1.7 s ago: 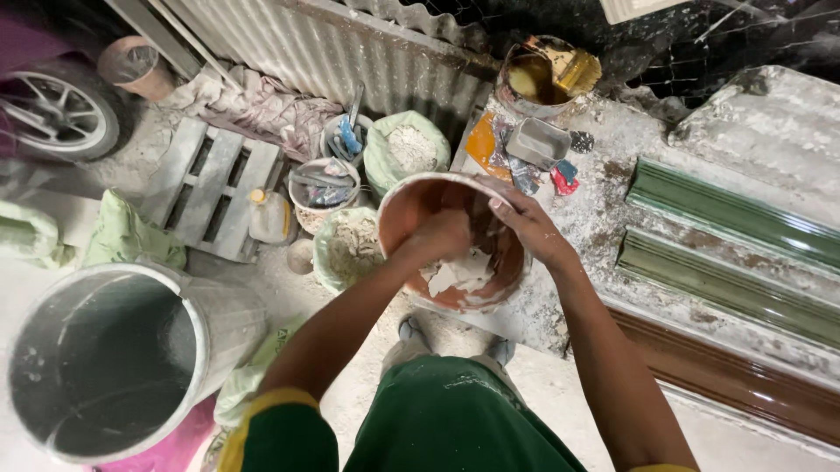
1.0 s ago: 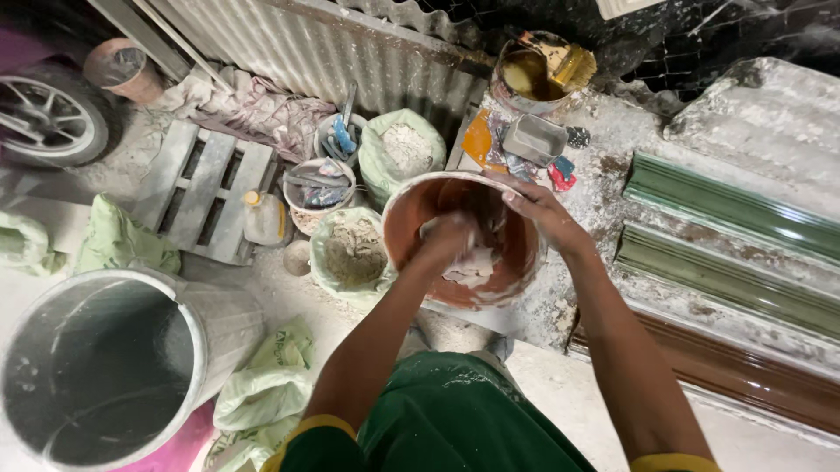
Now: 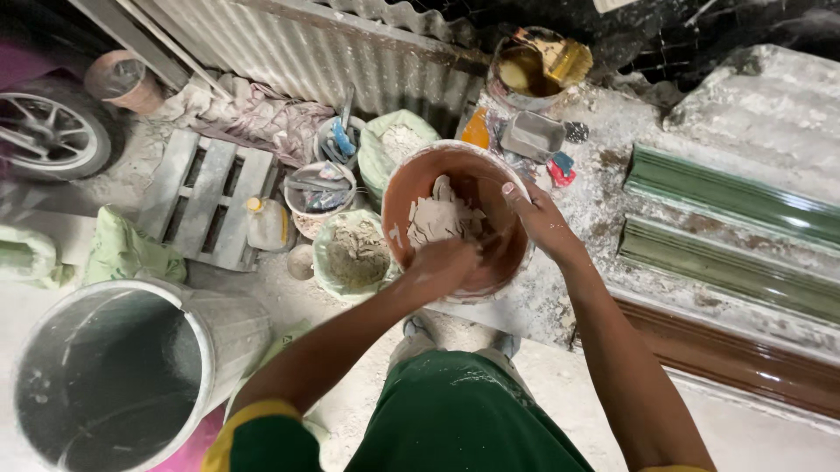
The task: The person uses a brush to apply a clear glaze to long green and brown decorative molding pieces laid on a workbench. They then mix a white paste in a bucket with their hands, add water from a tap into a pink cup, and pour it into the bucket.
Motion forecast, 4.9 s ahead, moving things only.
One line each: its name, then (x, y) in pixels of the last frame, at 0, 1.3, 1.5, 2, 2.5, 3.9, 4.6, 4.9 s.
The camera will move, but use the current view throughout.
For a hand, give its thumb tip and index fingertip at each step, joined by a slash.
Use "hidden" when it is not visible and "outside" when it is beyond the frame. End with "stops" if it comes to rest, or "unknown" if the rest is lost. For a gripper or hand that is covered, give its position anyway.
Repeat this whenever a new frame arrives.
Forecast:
orange plastic bucket: (455, 220) (570, 300) (564, 283) (392, 281) (341, 247) (519, 257) (510, 282) (515, 277)
wide paintbrush with yellow bristles: (560, 56) (560, 56) (560, 56) (560, 56) (560, 56) (560, 56) (524, 60) (527, 76)
small gray scraper: (483, 240) (480, 152) (463, 157) stops
left hand: (462, 278)/(453, 279) (499, 197)/(479, 166) (490, 220)/(489, 201) (329, 321)/(356, 302) (295, 289)/(287, 274) (489, 150)/(488, 154) (518, 54)/(508, 58) (535, 77)/(520, 75)
right hand: (508, 187)/(502, 178) (642, 332)/(626, 323) (641, 316)/(622, 311) (463, 218)/(439, 225) (397, 220)/(380, 220) (584, 253)/(576, 224) (575, 267)/(563, 248) (582, 261)/(564, 241)

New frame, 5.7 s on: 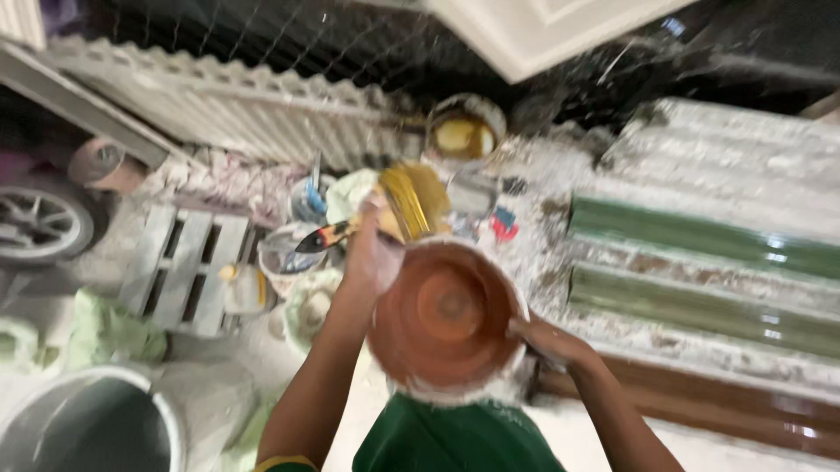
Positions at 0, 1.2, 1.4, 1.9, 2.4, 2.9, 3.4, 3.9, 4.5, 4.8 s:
orange plastic bucket: (448, 319) (418, 300) (420, 297) (424, 295) (427, 297) (432, 301) (425, 312) (428, 313) (421, 290) (412, 291)
wide paintbrush with yellow bristles: (394, 212) (387, 319) (386, 333) (405, 338) (425, 343) (425, 293) (443, 284) (444, 302) (443, 309) (435, 334)
left hand: (370, 207)/(389, 193) (403, 321)/(399, 318) (406, 326)/(407, 318) (449, 317)/(442, 306) (442, 340)/(442, 333) (433, 268)/(444, 249) (451, 287)/(456, 274) (456, 308)/(467, 302) (430, 309)/(450, 292) (422, 326)/(430, 321)
right hand: (511, 318)/(508, 312) (463, 364)/(476, 318) (457, 358)/(481, 315) (454, 357)/(484, 309) (461, 356)/(487, 319) (477, 278)/(482, 250) (450, 274)/(444, 255) (454, 271)/(448, 250) (438, 238)/(432, 232) (426, 236)/(429, 235)

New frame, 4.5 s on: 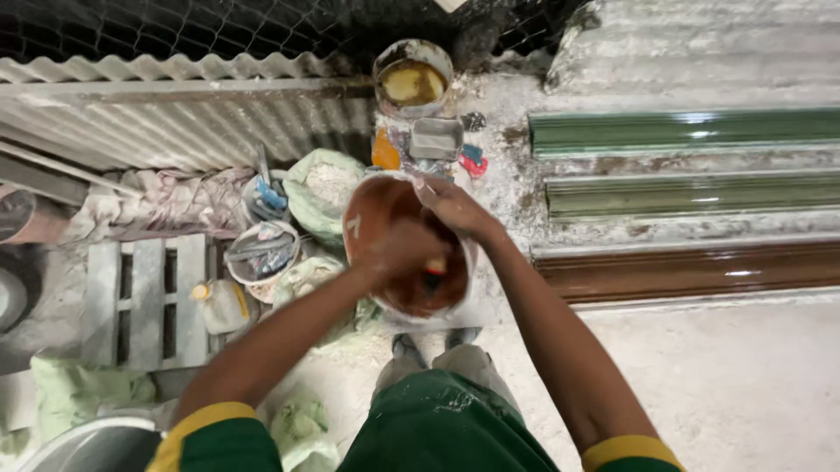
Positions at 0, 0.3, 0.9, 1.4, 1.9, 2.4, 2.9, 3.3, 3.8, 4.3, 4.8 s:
orange plastic bucket: (409, 245) (401, 249) (410, 255) (417, 266) (431, 262) (425, 264) (436, 271) (464, 267) (457, 273) (497, 292) (681, 419)
wide paintbrush with yellow bristles: (434, 260) (434, 286) (383, 229) (414, 260) (452, 276) (435, 265) (459, 263) (420, 84) stops
left hand: (422, 264)/(436, 243) (419, 282)/(425, 276) (397, 231)/(401, 238) (445, 262)/(445, 264) (452, 281)/(450, 284) (449, 268)/(450, 271) (464, 267)/(460, 274) (421, 89)/(414, 82) (408, 73)/(402, 75) (444, 244)/(434, 258) (691, 360)/(697, 345)
right hand: (414, 188)/(405, 187) (401, 190)/(402, 192) (419, 200)/(409, 190) (441, 221)/(431, 202) (435, 216)/(418, 203) (445, 215)/(429, 200) (483, 223)/(473, 218) (511, 233)/(503, 225) (511, 254)/(503, 250) (545, 315)/(545, 294) (678, 468)/(683, 451)

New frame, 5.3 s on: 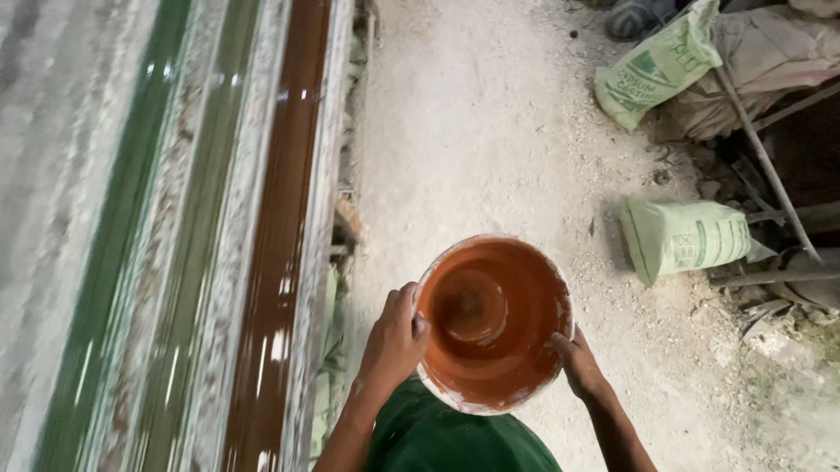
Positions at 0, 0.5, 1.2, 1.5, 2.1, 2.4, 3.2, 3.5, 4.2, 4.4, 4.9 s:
orange plastic bucket: (492, 324) (486, 95) outside outside outside outside outside outside outside outside outside
left hand: (419, 317)/(416, 286) (429, 93)/(421, 74) outside outside outside outside outside outside outside outside outside
right hand: (553, 340)/(549, 312) (532, 144)/(539, 140) outside outside outside outside outside outside outside outside outside

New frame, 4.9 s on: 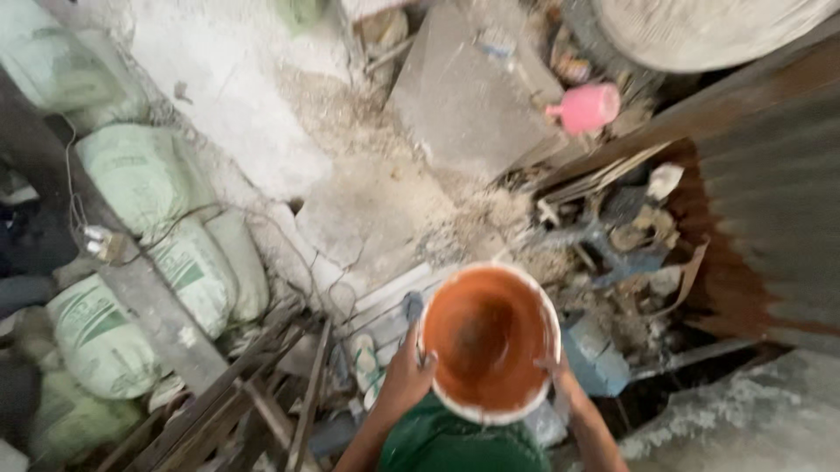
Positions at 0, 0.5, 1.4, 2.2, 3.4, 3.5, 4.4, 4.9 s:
orange plastic bucket: (488, 342) (413, 279) (424, 199) (435, 202) stops
pink cup with handle: (588, 109) (588, 109) (588, 109) (547, 148) (525, 222) stops
left hand: (433, 353)/(416, 317) (381, 305)/(373, 297) (418, 204)/(400, 202) (505, 155)/(518, 136) (500, 232)/(494, 234) stops
right hand: (538, 363)/(532, 347) (521, 300)/(517, 287) (479, 242)/(479, 231) (538, 260)/(541, 252) (546, 226)/(545, 217) stops

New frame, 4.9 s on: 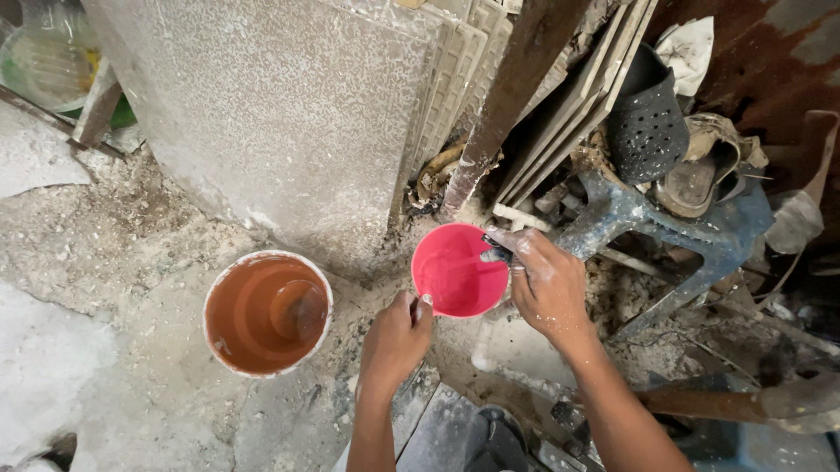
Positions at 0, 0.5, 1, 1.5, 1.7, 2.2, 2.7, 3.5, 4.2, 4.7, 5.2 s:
right hand: (515, 255)/(498, 235) (516, 253)/(512, 249) (518, 256)/(509, 244) (520, 254)/(507, 236) (520, 255)/(508, 240) (519, 255)/(510, 240) (518, 254)/(513, 243) (518, 253)/(508, 239) stops

